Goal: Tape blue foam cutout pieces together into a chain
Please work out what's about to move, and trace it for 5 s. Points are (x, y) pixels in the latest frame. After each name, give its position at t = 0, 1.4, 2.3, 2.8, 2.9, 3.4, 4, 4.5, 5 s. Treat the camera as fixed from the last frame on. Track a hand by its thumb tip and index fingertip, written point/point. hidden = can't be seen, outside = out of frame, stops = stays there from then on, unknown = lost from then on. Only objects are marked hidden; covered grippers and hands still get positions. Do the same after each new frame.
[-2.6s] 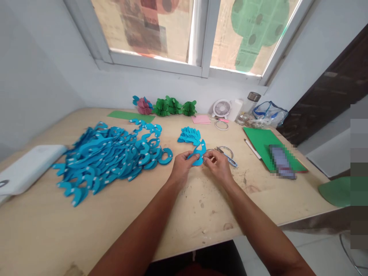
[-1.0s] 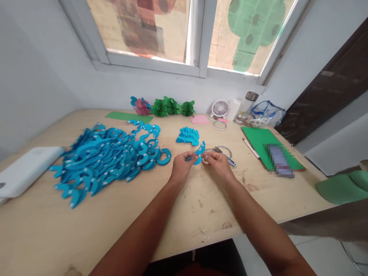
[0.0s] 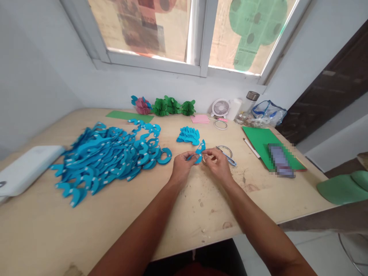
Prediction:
left hand: (201, 155)/(200, 156) (204, 157)/(201, 157) (205, 159)/(203, 158) (203, 158)/(202, 156) (203, 158)/(202, 156) (203, 157)/(203, 156) (202, 155)/(203, 155) (205, 157)/(203, 158) (209, 160)/(206, 165)
right hand: (206, 157)/(201, 154) (204, 158)/(202, 158) (206, 158)/(204, 161) (204, 158)/(202, 159) (205, 157)/(202, 158) (203, 157)/(204, 159) (204, 156)/(206, 160) (206, 153)/(205, 156) (207, 153)/(207, 156)

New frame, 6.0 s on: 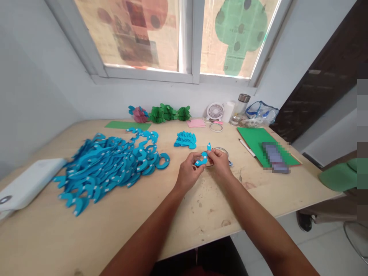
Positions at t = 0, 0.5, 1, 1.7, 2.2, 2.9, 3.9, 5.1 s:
left hand: (204, 166)/(203, 158) (204, 162)/(203, 159) (204, 162)/(203, 157) (141, 156)/(145, 156) (187, 150)/(188, 149) (195, 149)/(196, 149) (194, 161)/(194, 155) (199, 166)/(204, 162)
right hand: (207, 151)/(209, 157) (209, 150)/(208, 156) (209, 151)/(208, 156) (209, 151)/(206, 152) (215, 148)/(212, 148) (214, 147)/(211, 147) (204, 155)/(201, 159) (218, 132)/(216, 132)

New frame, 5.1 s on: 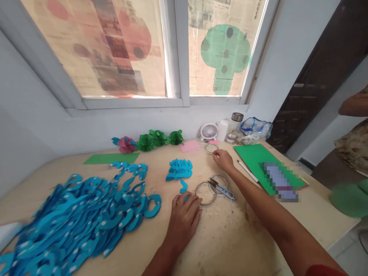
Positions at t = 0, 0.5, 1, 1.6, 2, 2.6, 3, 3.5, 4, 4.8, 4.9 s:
thin, nearly empty tape roll: (205, 193) (205, 193) (206, 193) (208, 195) (207, 193) (204, 191) (202, 192) (171, 168) (164, 154) stops
blue-handled thread snips: (222, 189) (222, 189) (219, 185) (220, 183) (219, 183) (221, 187) (219, 189) (219, 186) (221, 184) (223, 179) (225, 177)
left hand: (198, 210)/(204, 203) (200, 210)/(206, 205) (202, 211)/(208, 207) (208, 210)/(210, 211) (197, 202)/(197, 202) (193, 201)/(194, 199) (194, 208)/(195, 199) (167, 174)/(165, 173) unknown
right hand: (215, 156)/(213, 155) (212, 155)/(212, 154) (220, 188)/(217, 183) (221, 186)/(218, 180) (220, 188)/(217, 180) (216, 190)/(213, 188) (214, 189)/(211, 191) (218, 187)/(214, 188) (228, 182)/(224, 179) (226, 184)/(224, 178) (227, 182)/(226, 176)

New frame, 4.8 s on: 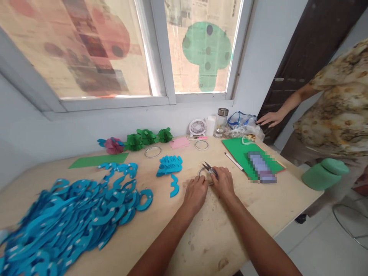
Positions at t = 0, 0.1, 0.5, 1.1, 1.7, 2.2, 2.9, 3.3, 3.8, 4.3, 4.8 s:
white tape roll: (207, 177) (207, 178) (202, 181) (203, 189) (201, 190) (198, 187) (198, 182) (197, 181) (195, 180) (197, 181) (200, 184)
blue-handled thread snips: (211, 170) (213, 169) (217, 164) (215, 167) (219, 167) (211, 173) stops
left hand: (205, 187)/(209, 188) (205, 186)/(209, 189) (205, 193)/(205, 192) (195, 195)/(196, 189) (192, 196)/(194, 190) (191, 194)/(190, 187) (191, 196)/(191, 184) (193, 196)/(190, 183) (189, 193)/(189, 184) (191, 194)/(184, 177) (197, 200)/(197, 189)
right hand: (213, 175)/(211, 169) (214, 173)/(213, 167) (217, 168)/(217, 163) (214, 170)/(213, 168) (214, 171)/(213, 168) (208, 179)/(208, 181) (208, 176)/(209, 179) (208, 177)/(210, 181) (207, 179)/(209, 182) (207, 178)/(209, 183) (209, 178)/(212, 183)

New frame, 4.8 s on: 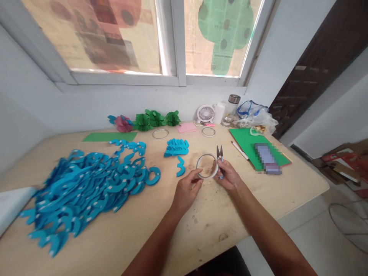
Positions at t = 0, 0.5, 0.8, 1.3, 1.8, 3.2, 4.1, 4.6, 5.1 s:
white tape roll: (207, 166) (202, 168) (202, 169) (203, 167) (201, 168) (204, 167) (203, 167) (206, 170) (208, 181)
blue-handled thread snips: (220, 158) (215, 163) (215, 162) (216, 162) (213, 165) (221, 160) (218, 163) (220, 164) (219, 168)
left hand: (203, 181)/(204, 171) (210, 182)/(212, 179) (210, 183)/(211, 181) (208, 181)/(207, 186) (208, 182)/(208, 184) (204, 182)/(206, 176) (201, 180)/(200, 165) (203, 180)/(202, 166) (199, 175)/(201, 169)
right hand: (217, 162)/(219, 167) (209, 169)/(211, 171) (210, 166)/(213, 174) (210, 168)/(213, 171) (208, 173)/(213, 173) (216, 164)/(221, 172) (214, 168)/(219, 174) (213, 166)/(219, 175) (211, 174)/(217, 180)

